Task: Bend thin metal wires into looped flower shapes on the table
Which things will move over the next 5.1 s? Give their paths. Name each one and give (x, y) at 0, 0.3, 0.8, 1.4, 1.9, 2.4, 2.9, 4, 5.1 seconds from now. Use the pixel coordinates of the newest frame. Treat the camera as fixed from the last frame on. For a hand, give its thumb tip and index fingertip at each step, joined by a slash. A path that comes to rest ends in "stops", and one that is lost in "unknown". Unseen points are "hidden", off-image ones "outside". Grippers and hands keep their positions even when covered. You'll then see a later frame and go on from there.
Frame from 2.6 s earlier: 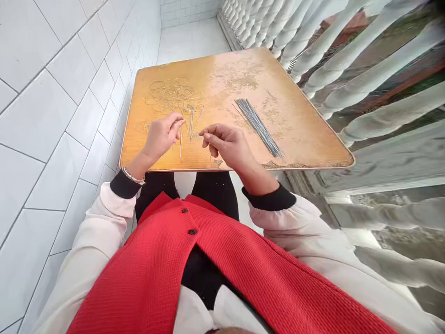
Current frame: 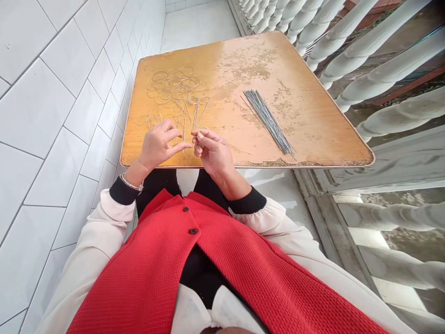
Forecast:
thin metal wire: (192, 141) (192, 139) (192, 137) (185, 135) (186, 141) (185, 133) (183, 139) (188, 132) (186, 133)
left hand: (191, 145)/(181, 142) (193, 139)/(178, 147) (195, 143)/(187, 131) (168, 107)/(193, 128) (169, 114)/(188, 140) (164, 110)/(188, 127) (177, 130)/(181, 135) (186, 135)/(189, 137) (180, 144)/(185, 138)
right hand: (193, 134)/(193, 136) (193, 136)/(192, 136) (192, 134)/(192, 137) (185, 141)/(185, 145) (185, 144)/(185, 147) (186, 141)/(183, 143) (188, 140)/(187, 141) (188, 135)/(187, 136) (191, 132)/(187, 131)

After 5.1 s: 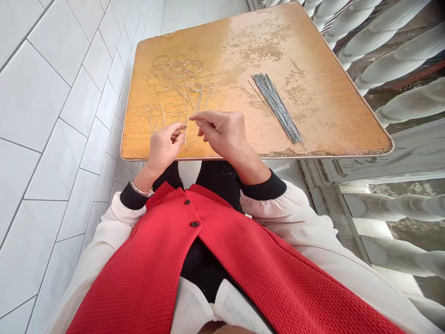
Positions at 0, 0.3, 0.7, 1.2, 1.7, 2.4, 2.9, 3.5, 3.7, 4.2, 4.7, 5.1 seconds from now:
thin metal wire: (188, 123) (190, 133) (185, 137) (185, 136) (185, 140) (188, 145) (184, 145) (186, 145) (184, 146) (184, 135) (186, 134) (185, 138)
left hand: (182, 135)/(187, 129) (180, 129)/(181, 127) (180, 125)/(177, 126) (178, 129)/(172, 119) (187, 131)/(179, 135) (191, 133)/(184, 134) (165, 106)/(180, 117) (174, 101)/(190, 126) (170, 102)/(186, 126) (161, 105)/(190, 119) (158, 111)/(187, 117) (175, 123)/(181, 127)
right hand: (193, 121)/(189, 121) (195, 125)/(197, 113) (186, 137)/(186, 141) (189, 136)/(190, 139) (186, 141)/(187, 143) (186, 146)/(186, 150) (186, 148)/(186, 151) (181, 153)/(180, 156) (180, 155)/(179, 158) (182, 153)/(181, 155) (189, 140)/(187, 144) (189, 139)/(188, 142)

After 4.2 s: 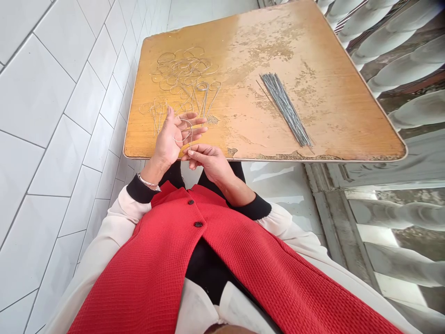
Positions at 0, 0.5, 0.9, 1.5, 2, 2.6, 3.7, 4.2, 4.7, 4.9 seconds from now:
thin metal wire: (189, 135) (190, 133) (190, 137) (195, 130) (196, 129) (196, 129) (196, 136) (194, 131) (183, 114) (184, 118)
left hand: (167, 102)/(195, 117) (163, 109)/(192, 115) (180, 121)/(186, 126) (188, 117)/(192, 126) (184, 118)/(192, 123) (185, 117)/(192, 123) (182, 120)/(185, 120) (182, 125)/(184, 125) (165, 122)/(165, 119) (168, 123)/(168, 119)
right hand: (186, 152)/(185, 154) (194, 139)/(191, 143) (194, 138)/(193, 141) (196, 127)/(199, 131) (198, 127)/(204, 134) (198, 128)/(202, 134) (192, 128)/(197, 133) (191, 129)/(196, 134) (185, 107)/(185, 106) (185, 112)/(184, 110)

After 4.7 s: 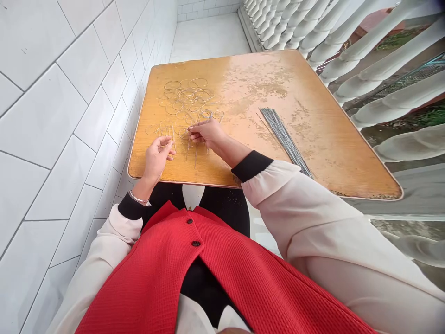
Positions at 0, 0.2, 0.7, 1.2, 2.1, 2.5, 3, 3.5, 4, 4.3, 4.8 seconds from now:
thin metal wire: hidden hidden hidden hidden hidden hidden (280, 135) (291, 132) (236, 162) (220, 170) (224, 162)
left hand: (170, 143)/(170, 140) (173, 144)/(173, 140) (175, 147)/(177, 145) (173, 155)/(177, 154) (172, 153)/(173, 147) (173, 153)/(174, 146) (174, 155)/(176, 150) (175, 155)/(177, 153) (181, 148)/(183, 134) (183, 144)/(181, 144) (177, 144)/(177, 148)
right hand: (189, 130)/(190, 129) (189, 134)/(188, 133) (200, 152)/(194, 154) (285, 140)/(296, 141) (303, 134)/(294, 135) (295, 135)/(290, 135) (284, 133)/(281, 133) (295, 126)/(293, 132) (231, 161)/(238, 161) (215, 171)/(223, 170) (216, 155)/(219, 161)

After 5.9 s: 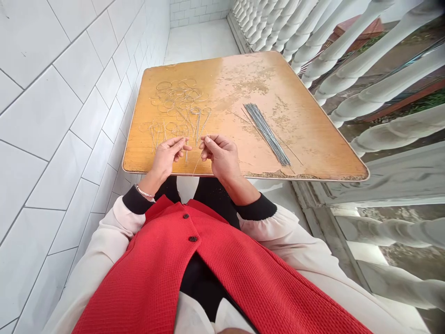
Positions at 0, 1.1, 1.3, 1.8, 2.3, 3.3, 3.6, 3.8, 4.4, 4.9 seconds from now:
thin metal wire: (197, 148) (201, 152) (204, 158) (204, 160) (197, 157) (195, 155) (196, 155) (193, 158) (191, 149) (190, 148)
left hand: (185, 139)/(189, 141) (177, 157)/(180, 156) (177, 160)/(180, 160) (183, 160)/(179, 157) (190, 152)/(186, 155) (193, 152)/(191, 154) (178, 137)/(177, 133) (181, 137)/(180, 138) (190, 141)/(184, 150) (187, 140)/(184, 148)
right hand: (201, 135)/(202, 141) (197, 145)/(198, 149) (199, 147)/(199, 150) (199, 161)/(197, 157) (195, 154)/(197, 153) (194, 149)/(195, 154) (196, 152)/(199, 155) (193, 158)/(196, 160) (193, 147)/(194, 153) (195, 142)/(193, 148)

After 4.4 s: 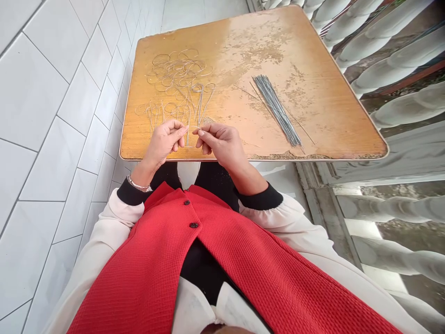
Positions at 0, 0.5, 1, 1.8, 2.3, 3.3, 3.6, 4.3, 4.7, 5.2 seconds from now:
left hand: (191, 123)/(184, 133) (187, 121)/(184, 132) (181, 122)/(183, 132) (184, 117)/(183, 124) (184, 122)/(185, 129) (185, 121)/(187, 128) (184, 122)/(186, 128) (192, 123)/(193, 134) (186, 122)/(192, 129) (194, 132)/(193, 141)
right hand: (193, 130)/(194, 136) (196, 123)/(193, 131) (195, 125)/(195, 131) (194, 139)/(192, 137) (195, 134)/(192, 136) (196, 136)/(194, 134) (201, 131)/(196, 135) (193, 123)/(195, 127) (198, 119)/(199, 126) (200, 120)/(200, 127)

